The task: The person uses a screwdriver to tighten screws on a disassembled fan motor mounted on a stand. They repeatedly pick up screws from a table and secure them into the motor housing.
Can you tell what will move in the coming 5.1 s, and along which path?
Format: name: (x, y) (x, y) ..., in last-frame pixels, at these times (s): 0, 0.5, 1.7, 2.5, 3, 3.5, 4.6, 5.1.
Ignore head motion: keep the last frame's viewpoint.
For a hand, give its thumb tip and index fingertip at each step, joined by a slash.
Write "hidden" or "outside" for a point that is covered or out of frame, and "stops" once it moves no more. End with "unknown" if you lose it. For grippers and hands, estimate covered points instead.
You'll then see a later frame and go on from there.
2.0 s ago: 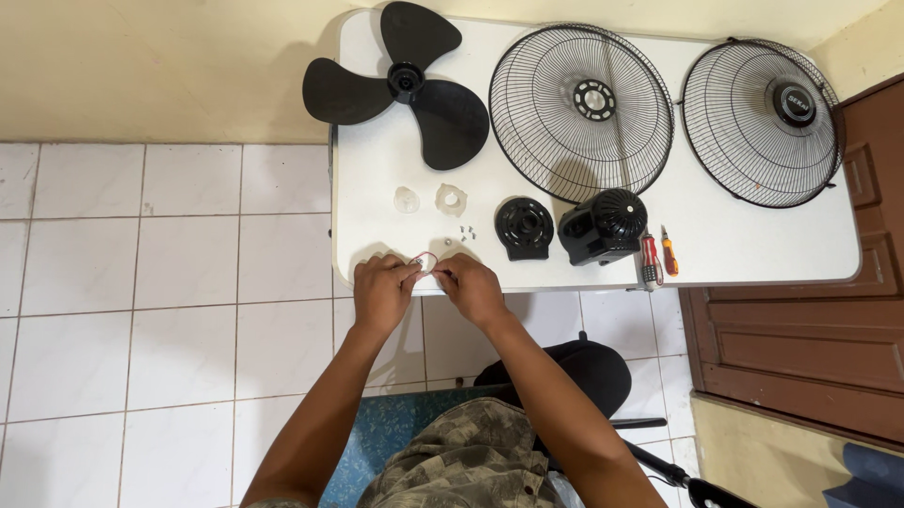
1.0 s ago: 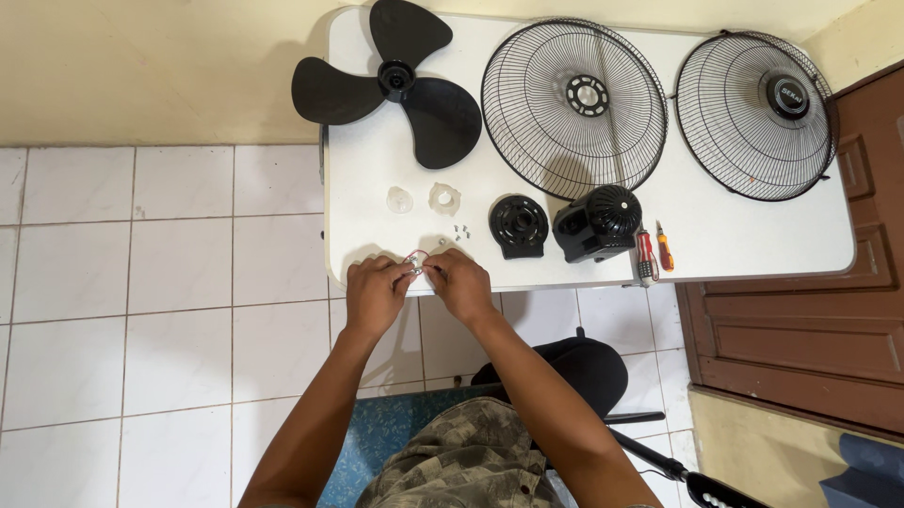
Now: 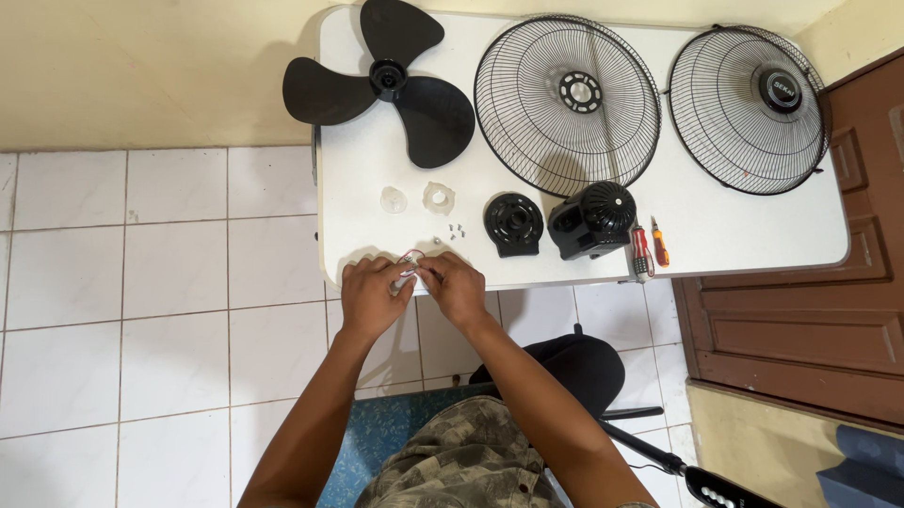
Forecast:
red and white screwdriver: (638, 243) (638, 243) (638, 243) (638, 243) (636, 239) (634, 250) outside outside
left hand: (412, 282)/(412, 267) (409, 276)/(406, 268) (409, 270)/(409, 262) (542, 280)/(544, 254) (611, 277)/(617, 260) (621, 276)/(628, 260) (808, 475)/(805, 480) outside
right hand: (418, 272)/(421, 264) (432, 267)/(430, 258) (446, 269)/(439, 254) (593, 279)/(600, 267) (626, 260)/(650, 249) (627, 269)/(640, 259) outside outside

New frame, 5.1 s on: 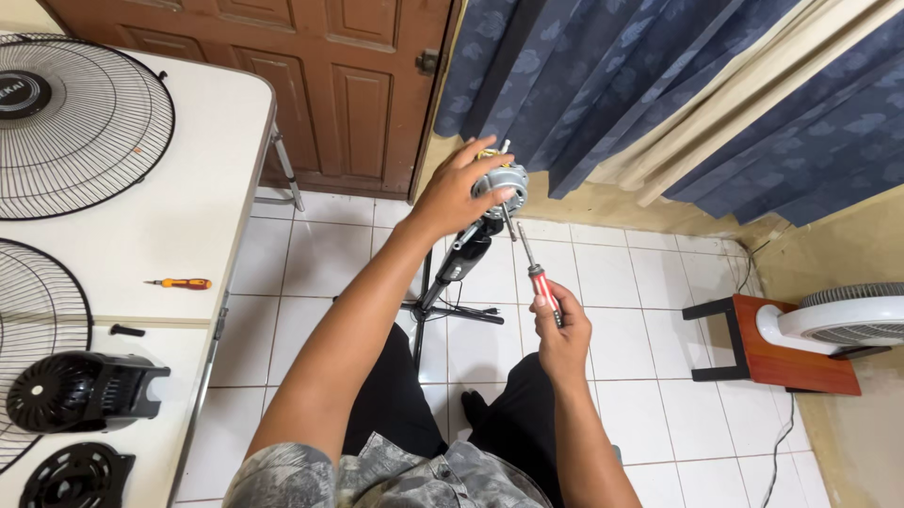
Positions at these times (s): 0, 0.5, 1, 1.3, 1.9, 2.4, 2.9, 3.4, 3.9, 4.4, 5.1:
red and white screwdriver: (541, 285) (549, 256) (485, 199) (474, 189) (467, 192) (475, 213) (487, 209) (489, 211) (506, 192) stops
silver fan motor on a black stand: (499, 183) (489, 157) (434, 122) (427, 118) (428, 119) (440, 131) (444, 142) (446, 143) (446, 143) (447, 142) (453, 148)
left hand: (511, 195)/(509, 158) (507, 155)/(501, 134) (440, 117)/(445, 98) (435, 111)/(437, 93) (440, 113)/(438, 92) (439, 127)/(447, 109) (455, 143)/(422, 115) (459, 138)/(421, 113) (463, 138)/(417, 121) (463, 136)/(424, 116) (445, 170)/(429, 124)
right hand: (538, 297)/(540, 282) (547, 268)/(548, 256) (485, 218)/(491, 196) (472, 210)/(480, 188) (466, 212)/(475, 190) (480, 230)/(487, 214) (495, 222)/(498, 212) (501, 223)/(501, 215) (526, 185)/(523, 195) (510, 189)/(514, 188) (518, 191)/(522, 197)

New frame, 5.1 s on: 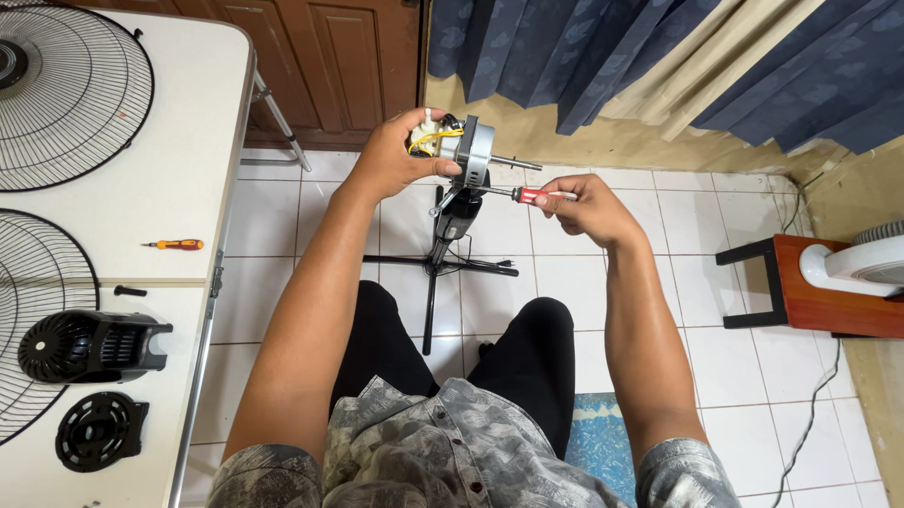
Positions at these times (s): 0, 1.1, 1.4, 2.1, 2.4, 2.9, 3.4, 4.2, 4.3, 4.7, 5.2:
left hand: (457, 174)/(442, 118) (458, 164)/(439, 114) (457, 155)/(423, 105) (441, 143)/(433, 129) (445, 153)/(434, 132) (450, 170)/(443, 157) (445, 164)/(452, 164) (452, 166)/(456, 167) (454, 168)/(459, 170) (454, 171)/(460, 170) (457, 176)/(463, 172)
right hand: (537, 201)/(540, 206) (548, 190)/(557, 179) (553, 178)/(552, 189) (559, 176)/(558, 189) (558, 177)/(558, 190) (551, 189)/(560, 179) (555, 184)/(561, 183) (546, 198)/(555, 168) (548, 203)/(550, 194) (540, 212)/(556, 190) (548, 199)/(559, 177)

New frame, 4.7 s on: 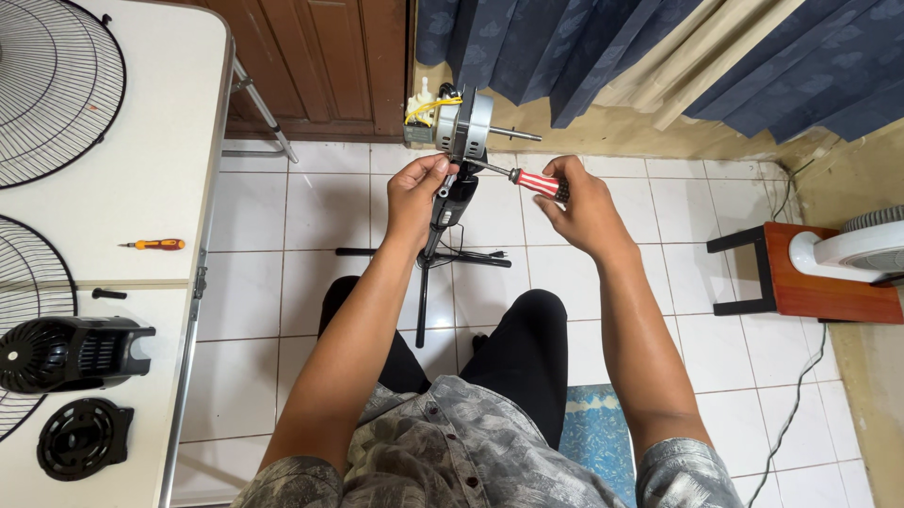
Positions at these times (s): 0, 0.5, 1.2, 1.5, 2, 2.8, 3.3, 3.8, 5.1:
right hand: (535, 199)/(551, 175) (543, 186)/(553, 162) (538, 180)/(546, 161) (533, 195)/(542, 170) (523, 203)/(541, 168) (538, 191)/(544, 169) (537, 172)/(544, 152) (536, 179)/(541, 155) (529, 193)/(544, 171)

